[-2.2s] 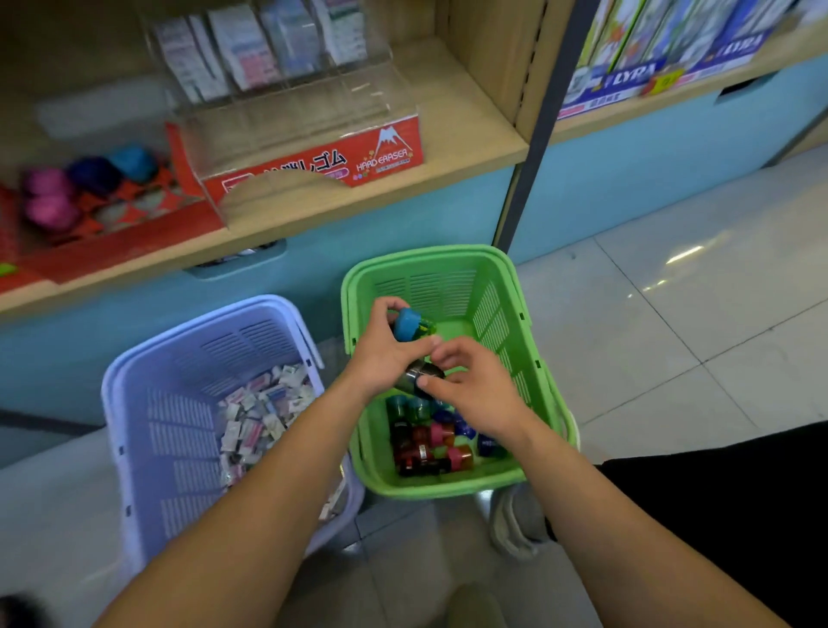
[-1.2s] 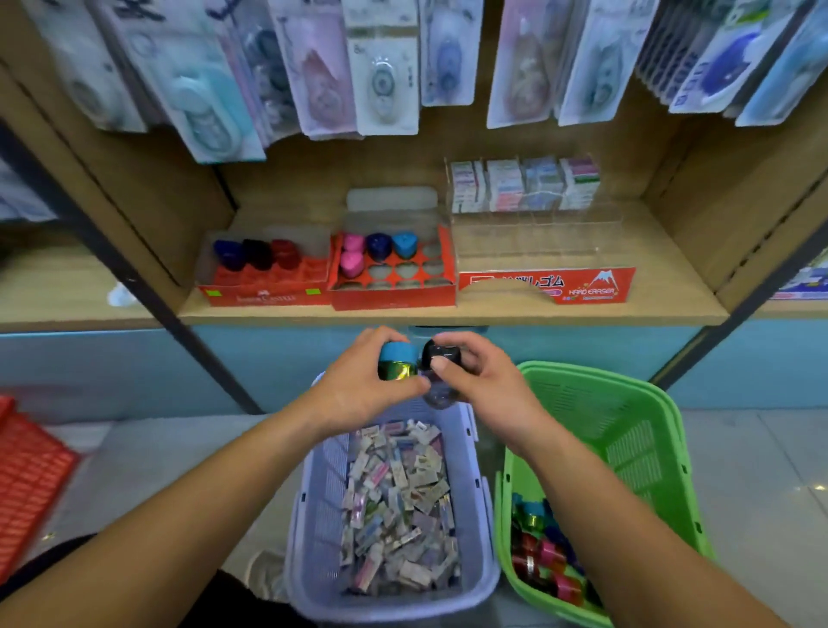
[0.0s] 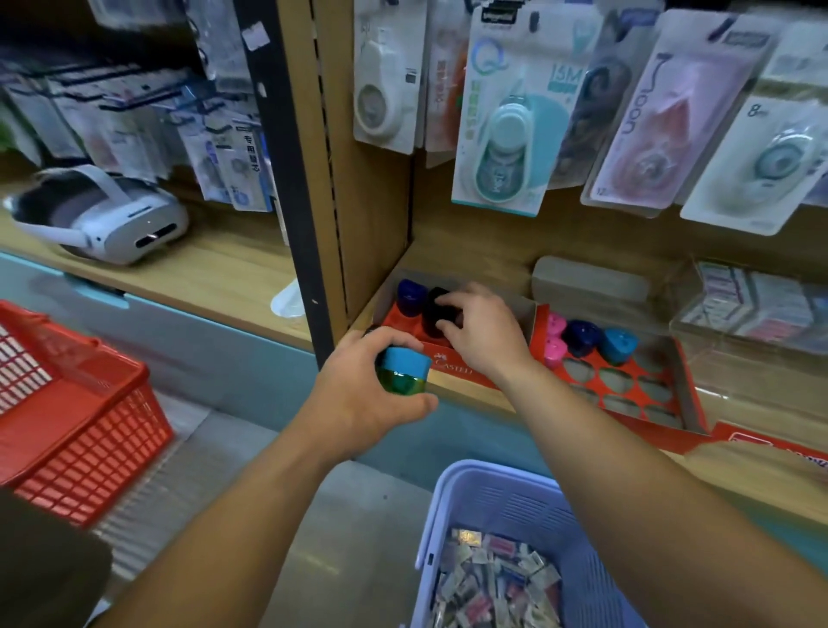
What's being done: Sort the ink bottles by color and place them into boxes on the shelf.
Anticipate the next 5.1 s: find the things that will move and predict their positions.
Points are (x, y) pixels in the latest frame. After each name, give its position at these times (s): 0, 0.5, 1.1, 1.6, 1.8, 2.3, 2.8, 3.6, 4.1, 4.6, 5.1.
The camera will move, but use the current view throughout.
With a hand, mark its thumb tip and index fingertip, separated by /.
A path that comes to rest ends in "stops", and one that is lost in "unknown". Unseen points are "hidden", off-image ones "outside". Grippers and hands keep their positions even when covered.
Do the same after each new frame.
green bottle with light blue cap: (404, 370) (449, 384) (639, 366) (615, 370) (618, 364) stops
black oval bottle: hidden hidden (531, 400) (530, 389) (528, 380) (484, 360) (434, 326) stops
left hand: (438, 398)/(423, 343) (500, 429)/(481, 359) (536, 432)/(563, 370) (546, 411)/(551, 375) (544, 400)/(546, 367) (488, 392)/(482, 350) (428, 381)/(420, 343) (594, 515)/(584, 466) outside outside outside
right hand: (439, 317)/(435, 294) (462, 379)/(470, 361) (635, 384)/(653, 354) (619, 372)/(627, 351) (623, 360)/(619, 338) (503, 363)/(505, 344) (439, 326)/(432, 308) (685, 557)/(680, 526) outside outside outside

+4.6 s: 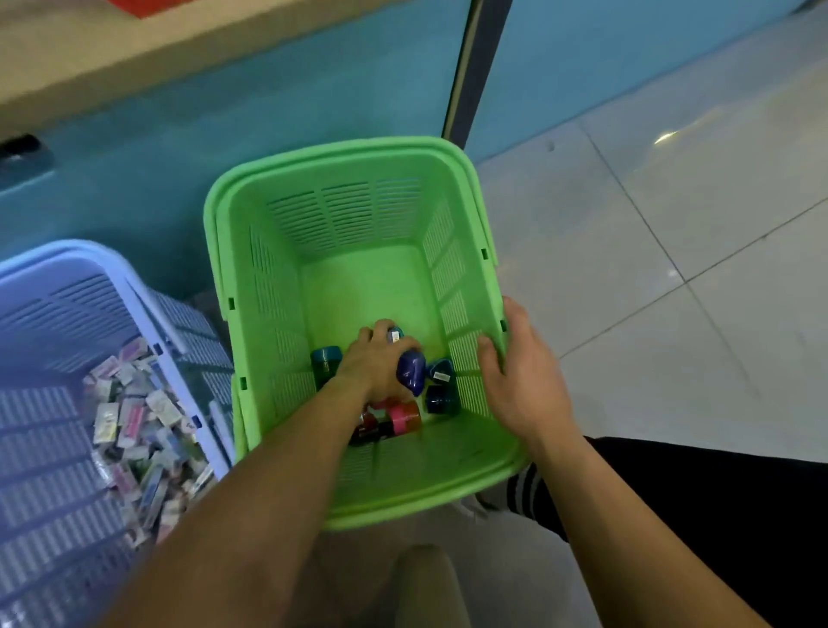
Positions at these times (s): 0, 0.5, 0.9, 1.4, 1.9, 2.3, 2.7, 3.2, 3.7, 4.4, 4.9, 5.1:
violet-blue oval bottle: (411, 370) (421, 364) (424, 365) (436, 383) (424, 369) (308, 344) (234, 352) (216, 360) outside hidden outside hidden
round bottle with navy cap: hidden hidden hidden hidden (416, 353) (290, 322) (214, 331) (198, 341) outside hidden outside hidden
green bottle with light blue cap: hidden hidden (358, 366) (358, 366) (358, 366) (358, 366) (358, 360) (358, 352) (95, 332) outside outside outside
left hand: (413, 401)/(416, 346) (431, 392)/(434, 340) (439, 399)/(432, 336) (446, 413)/(444, 364) (437, 401)/(432, 355) (333, 370)/(309, 305) (263, 363)/(228, 308) (252, 374)/(212, 318) outside unknown
right hand: (483, 336)/(495, 299) (472, 338)/(495, 305) (476, 335)/(495, 306) (487, 335)/(493, 309) (484, 337)/(496, 302) (406, 344)/(402, 308) (340, 377)/(342, 343) (352, 377)/(356, 346) (67, 397)/(20, 310) outside outside outside

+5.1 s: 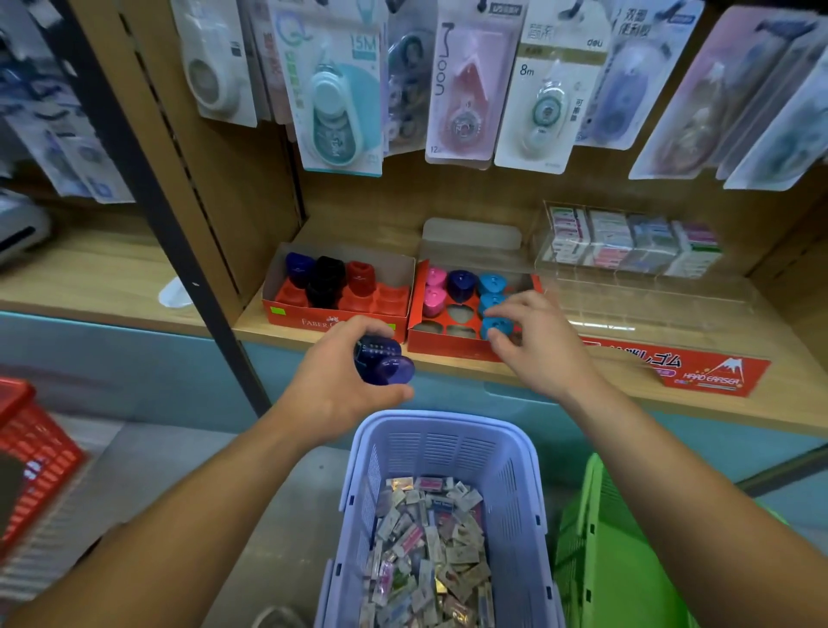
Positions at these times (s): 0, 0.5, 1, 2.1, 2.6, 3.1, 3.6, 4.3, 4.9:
violet-blue oval bottle: (392, 370) (395, 370) (413, 332) (370, 332) (287, 257) (286, 276) (293, 276) stops
round bottle with navy cap: (376, 352) (377, 353) (346, 343) (291, 327) (226, 322) (226, 319) (296, 317) (447, 323) (476, 323)
left hand: (416, 391)/(396, 331) (426, 393)/(399, 331) (371, 355)/(366, 326) (315, 325)/(314, 312) (239, 325)/(241, 296) (243, 322)/(211, 289) (315, 340)/(303, 290) (446, 348)/(436, 296) (467, 335)/(462, 293)
right hand: (490, 330)/(484, 313) (406, 358)/(408, 358) (432, 308)/(423, 313) (367, 315)/(345, 325) (274, 250)/(288, 232) (284, 273)/(291, 270) (298, 306)/(295, 293) (457, 352)/(459, 315) (473, 330)/(472, 299)

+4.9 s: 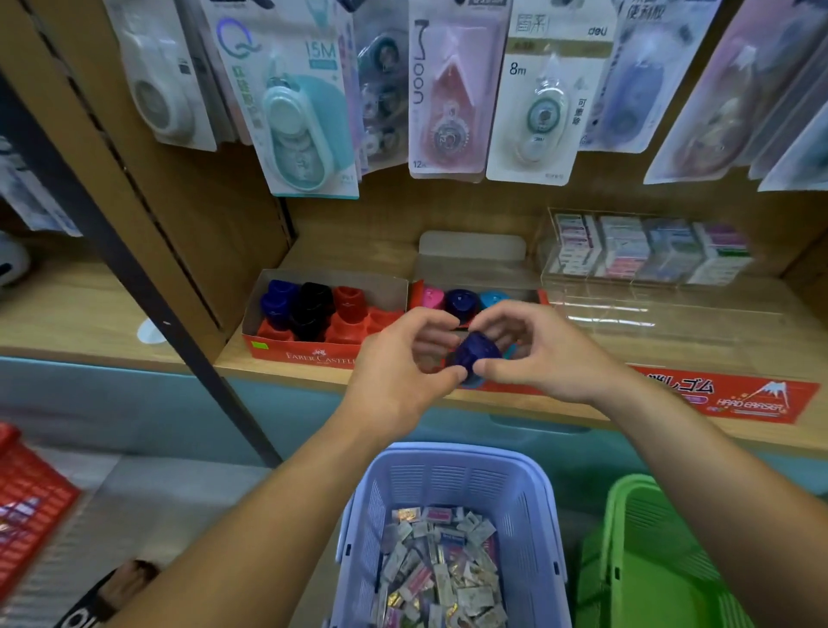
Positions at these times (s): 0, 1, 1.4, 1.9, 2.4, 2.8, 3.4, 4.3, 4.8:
round bottle with navy cap: (475, 356) (461, 329) stops
left hand: (464, 373)/(456, 326) (420, 384)/(413, 343) (536, 511)/(534, 465) outside/(633, 594) outside/(626, 588) outside/(630, 592) outside/(630, 596) outside outside/(670, 591)
right hand: (471, 366)/(468, 331) (466, 336)/(456, 311) (638, 473)/(642, 447) outside outside outside/(589, 622) outside/(619, 598) outside outside/(712, 609)

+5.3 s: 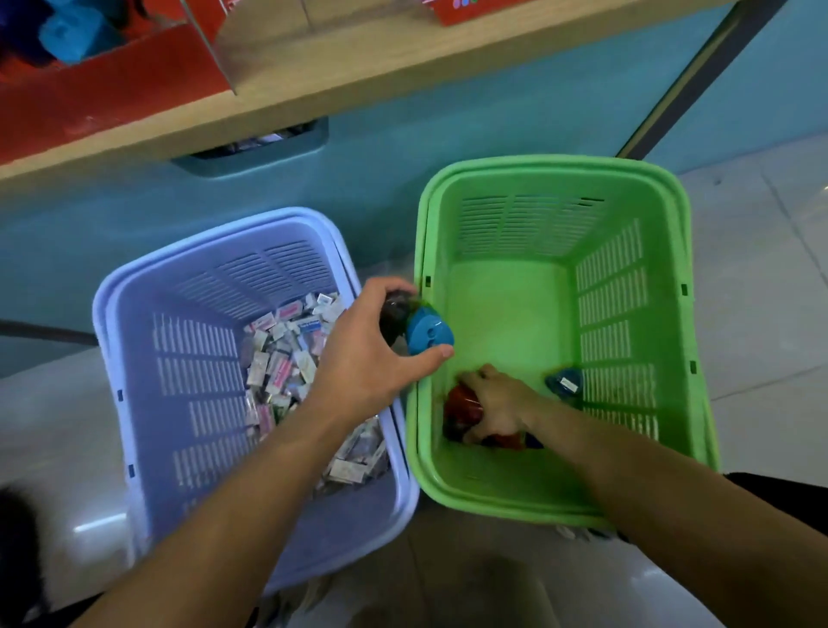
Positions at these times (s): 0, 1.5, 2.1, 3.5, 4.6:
green bottle with light blue cap: (426, 331) hidden (109, 368) (197, 563) hidden
black oval bottle: (396, 315) hidden outside hidden hidden
red oval bottle: (463, 399) (443, 401) (398, 354) (382, 324) outside
red oval bottle: (463, 413) (415, 371) (340, 317) (292, 380) outside
left hand: (453, 349)/(417, 295) (348, 454)/(291, 375) (290, 346)/(243, 287) (344, 427)/(324, 369) outside
right hand: (464, 445)/(461, 386) (426, 350)/(416, 366) (334, 317)/(357, 318) (322, 344)/(324, 316) outside

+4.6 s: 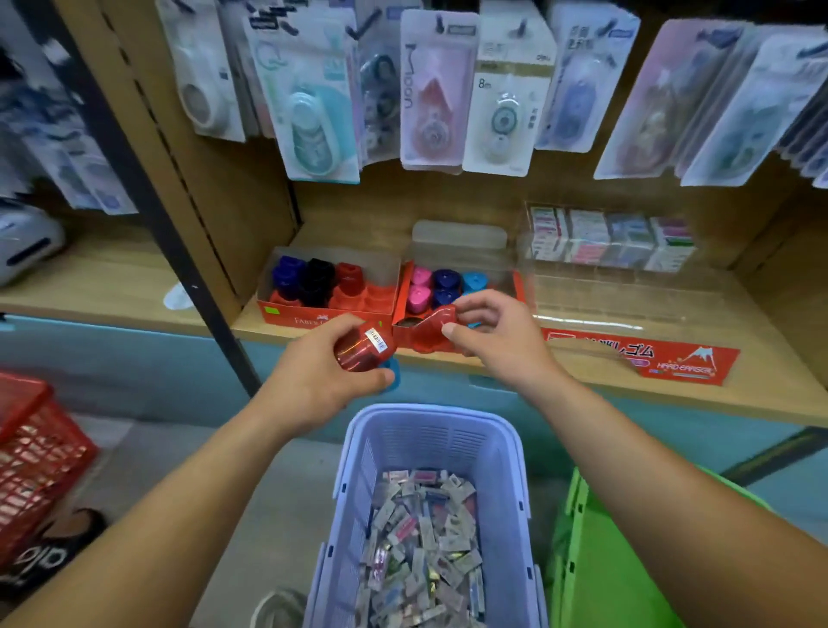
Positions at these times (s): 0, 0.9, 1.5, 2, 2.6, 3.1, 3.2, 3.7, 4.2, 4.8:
green bottle with light blue cap: (389, 374) (316, 334) (324, 353) (305, 341) (300, 331) (347, 334) (363, 337) (428, 329) (498, 266) (504, 278)
black oval bottle: hidden hidden (295, 337) (276, 326) (270, 318) (314, 316) (332, 316) (383, 324) (402, 322) (396, 328)
red oval bottle: (432, 328) (346, 290) (344, 282) stops
red oval bottle: (365, 346) (289, 312) (365, 287) (344, 287) (335, 296) stops
left hand: (397, 377)/(379, 341) (324, 332)/(303, 295) (337, 353)/(325, 326) (320, 340)/(305, 313) (315, 330)/(296, 297) (365, 350)/(344, 293) (384, 358)/(362, 295) (414, 351)/(407, 301) (408, 336)/(418, 311) (399, 342)/(419, 314)
right hand: (442, 330)/(453, 311) (337, 269)/(328, 269) (371, 283)/(368, 273) (342, 291)/(342, 270) (344, 287)/(337, 270) (357, 317)/(353, 320) (363, 325)/(370, 326) (426, 334)/(423, 310) (495, 274)/(501, 241) (501, 288)/(500, 262)

